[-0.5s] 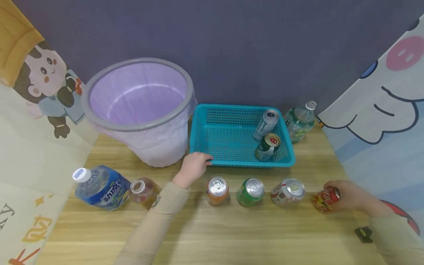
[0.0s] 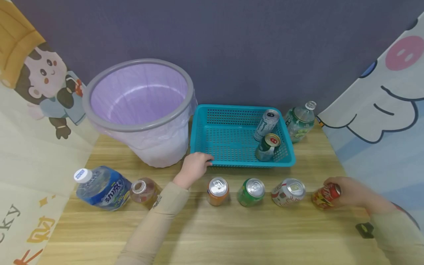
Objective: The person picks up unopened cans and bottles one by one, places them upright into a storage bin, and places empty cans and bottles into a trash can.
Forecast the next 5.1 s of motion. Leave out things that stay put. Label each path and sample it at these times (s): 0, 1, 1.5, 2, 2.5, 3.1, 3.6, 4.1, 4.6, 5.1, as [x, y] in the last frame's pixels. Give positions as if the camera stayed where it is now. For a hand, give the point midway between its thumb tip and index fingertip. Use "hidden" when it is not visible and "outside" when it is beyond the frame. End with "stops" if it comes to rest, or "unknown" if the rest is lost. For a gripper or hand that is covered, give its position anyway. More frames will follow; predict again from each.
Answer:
red soda can: [326, 195] [325, 178] [321, 165] [305, 155] [287, 152] [271, 147] [263, 141] [254, 138] [245, 132] [244, 133]
right hand: [333, 198] [329, 180] [325, 166] [310, 155] [292, 152] [275, 147] [265, 139] [255, 135] [246, 130] [245, 128]

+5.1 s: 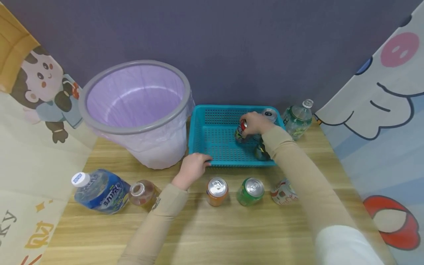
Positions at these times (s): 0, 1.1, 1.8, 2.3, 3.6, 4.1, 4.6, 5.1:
right hand: [243, 127] [239, 129] [240, 124] [239, 122] [248, 113] [254, 124] [256, 138] [264, 148]

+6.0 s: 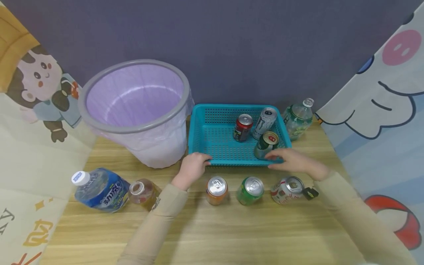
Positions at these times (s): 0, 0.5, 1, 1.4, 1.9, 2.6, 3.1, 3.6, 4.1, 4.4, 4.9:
white and red soda can: [287, 190] [287, 190] [287, 190] [287, 190] [286, 191] [285, 192] [284, 192] [284, 192] [286, 190] [287, 189] [288, 180]
right hand: [270, 163] [275, 166] [281, 169] [283, 177] [283, 189] [286, 195] [285, 195] [285, 196] [286, 192] [289, 190] [292, 183]

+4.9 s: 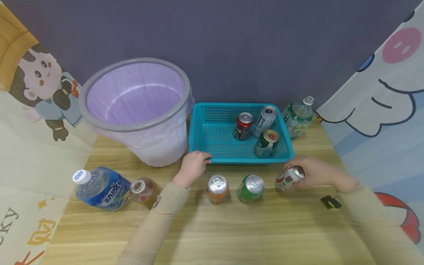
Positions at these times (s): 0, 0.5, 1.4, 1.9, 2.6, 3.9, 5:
white and red soda can: [290, 177] [286, 170] [274, 162] [267, 157] [253, 148] [247, 146] [242, 146]
right hand: [292, 181] [289, 172] [276, 163] [268, 158] [256, 149] [245, 143] [240, 143]

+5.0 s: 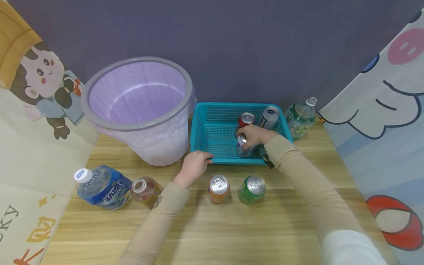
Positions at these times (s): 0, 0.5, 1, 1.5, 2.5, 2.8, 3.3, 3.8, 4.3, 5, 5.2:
right hand: [242, 143] [242, 142] [241, 140] [242, 138] [253, 137] [255, 143] [256, 152] [255, 157] [256, 161] [252, 180] [253, 184]

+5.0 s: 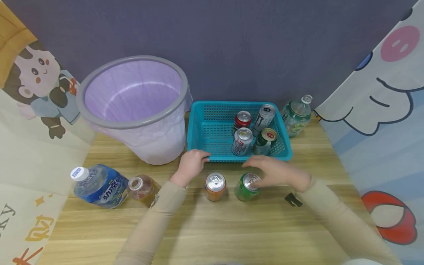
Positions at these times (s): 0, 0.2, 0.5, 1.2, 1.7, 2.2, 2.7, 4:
bright green soda can: [248, 187] [248, 187] [247, 187] [246, 189] [245, 189] [245, 189] [245, 189] [250, 170]
right hand: [248, 177] [249, 182] [249, 187] [247, 192] [247, 193] [248, 192] [248, 191] [252, 171]

